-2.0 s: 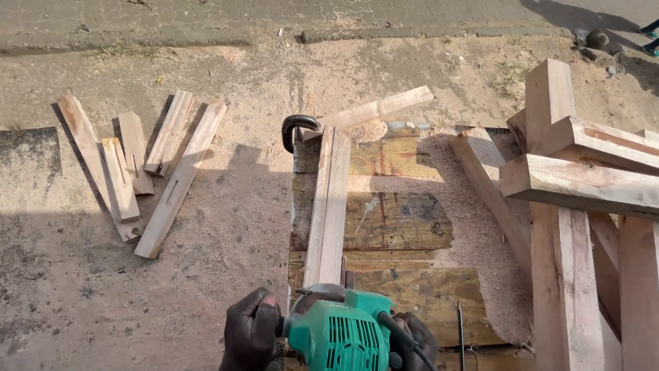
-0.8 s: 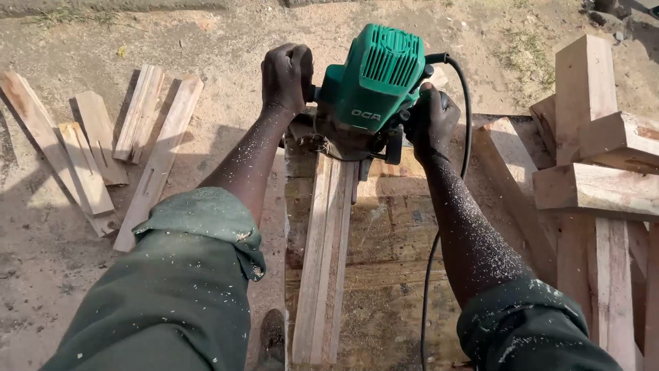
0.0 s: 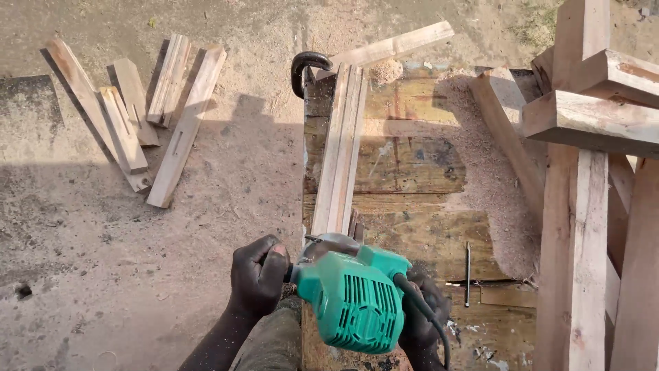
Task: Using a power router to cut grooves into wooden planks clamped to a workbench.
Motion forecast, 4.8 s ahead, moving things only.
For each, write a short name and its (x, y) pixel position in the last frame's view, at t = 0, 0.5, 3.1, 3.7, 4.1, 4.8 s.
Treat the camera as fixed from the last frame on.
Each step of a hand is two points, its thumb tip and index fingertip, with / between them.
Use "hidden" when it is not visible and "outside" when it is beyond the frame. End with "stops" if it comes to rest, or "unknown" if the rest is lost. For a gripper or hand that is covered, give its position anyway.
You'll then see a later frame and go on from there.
green power router: (350, 295) (367, 129) (435, 363) (405, 316) (389, 292) (394, 300)
pale grooved wooden plank: (340, 160) (340, 160) (348, 191) (343, 204) (354, 178) (349, 159)
left hand: (277, 249)/(273, 272) (304, 89)/(311, 112) (364, 209)/(338, 176) (292, 264)/(310, 276) (378, 195)/(342, 146) (308, 275)/(333, 287)
right hand: (406, 283)/(402, 296) (416, 124)/(420, 140) outside unknown

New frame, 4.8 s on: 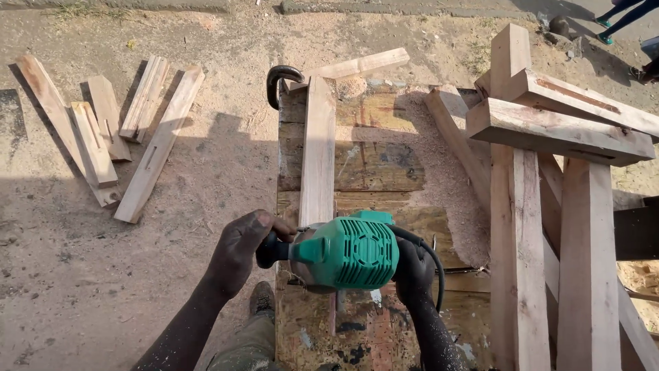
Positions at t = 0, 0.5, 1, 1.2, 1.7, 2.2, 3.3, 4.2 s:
green power router: (345, 253) (340, 257) (325, 245) (331, 250) (333, 149) (349, 39) (322, 242) (352, 27)
left hand: (265, 219)/(289, 237) (273, 223)/(264, 246) (263, 215)/(257, 234) (265, 218)/(265, 236) (280, 117)/(275, 133) (303, 6)/(302, 24) (256, 204)/(253, 222) outside/(307, 13)
right hand: (396, 239)/(386, 227) (396, 239)/(383, 252) (373, 230)/(358, 227) (382, 235)/(377, 257) (379, 149)/(367, 147) (384, 37)/(388, 51) (373, 236)/(360, 244) (387, 28)/(390, 47)

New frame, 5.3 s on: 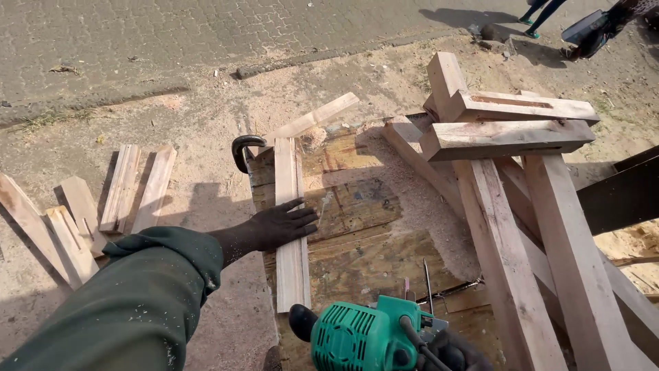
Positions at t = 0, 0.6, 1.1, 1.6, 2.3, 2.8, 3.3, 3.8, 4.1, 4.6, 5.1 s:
green power router: hidden hidden (355, 327) (326, 322) (322, 302) (313, 286) (294, 177) (287, 98) (285, 103) (293, 213) (301, 307)
pale grooved wooden plank: (291, 222) (301, 243) (291, 216) (283, 214) stops
left hand: (284, 237)/(313, 228) (327, 218)/(283, 201) (285, 205)/(269, 209) (252, 307)/(256, 337) (250, 295)/(262, 315) (243, 274)/(250, 293) (236, 156)/(244, 174) (235, 79)/(243, 95) (235, 84)/(243, 95) (226, 200)/(226, 219) (231, 283)/(233, 303)

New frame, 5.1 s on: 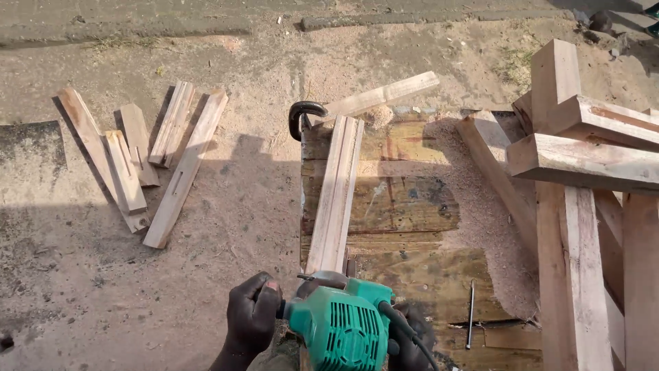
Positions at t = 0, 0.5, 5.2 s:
green power router: (340, 325) (366, 129) hidden
mortised wooden plank with reddish streak: (591, 164) (591, 164) (346, 224)
left hand: (270, 283)/(269, 306) (314, 84)/(323, 98) (349, 236)/(331, 228)
right hand: (396, 312)/(383, 313) (413, 128)/(411, 142) unknown

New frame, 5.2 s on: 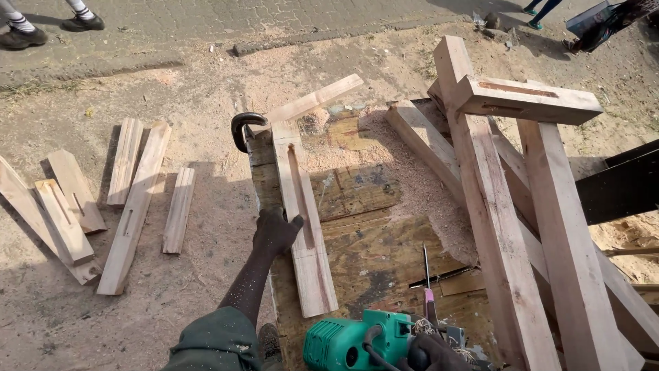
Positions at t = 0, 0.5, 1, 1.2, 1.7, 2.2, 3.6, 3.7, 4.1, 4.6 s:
green power router: hidden hidden (369, 350) (363, 351) (337, 334) (333, 327) (291, 73) (289, 74) (298, 127) (325, 308)
mortised wooden plank with reddish streak: (303, 216) (295, 221) (298, 217) (294, 202) stops
left hand: (299, 214)/(284, 213) (294, 213)/(271, 198) (315, 227)/(271, 198) (290, 250)/(286, 242) (261, 326)/(259, 352) (255, 314)/(256, 337) (238, 54)/(247, 71) (238, 56)/(247, 74) (236, 107)/(239, 129) (249, 286)/(252, 307)

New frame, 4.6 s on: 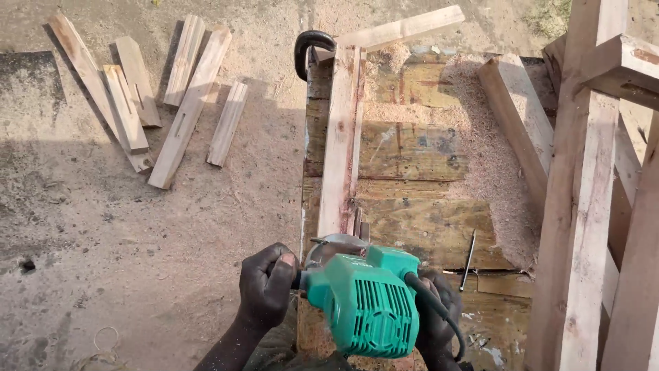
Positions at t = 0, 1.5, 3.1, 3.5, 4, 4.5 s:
green power router: (362, 299) (378, 151) (440, 336) (375, 337) (369, 329) (375, 307)
mortised wooden plank with reddish streak: (342, 153) (342, 153) (352, 175) (356, 184) stops
left hand: (285, 254)/(284, 277) (308, 111)/(310, 138) (382, 167)/(335, 130) (283, 268)/(314, 285) (295, 293)/(291, 312) (300, 267)/(300, 289)
right hand: (424, 278)/(416, 294) (425, 142)/(421, 142) outside (425, 345)/(445, 350) (435, 306)/(425, 318) (442, 296)/(440, 325)

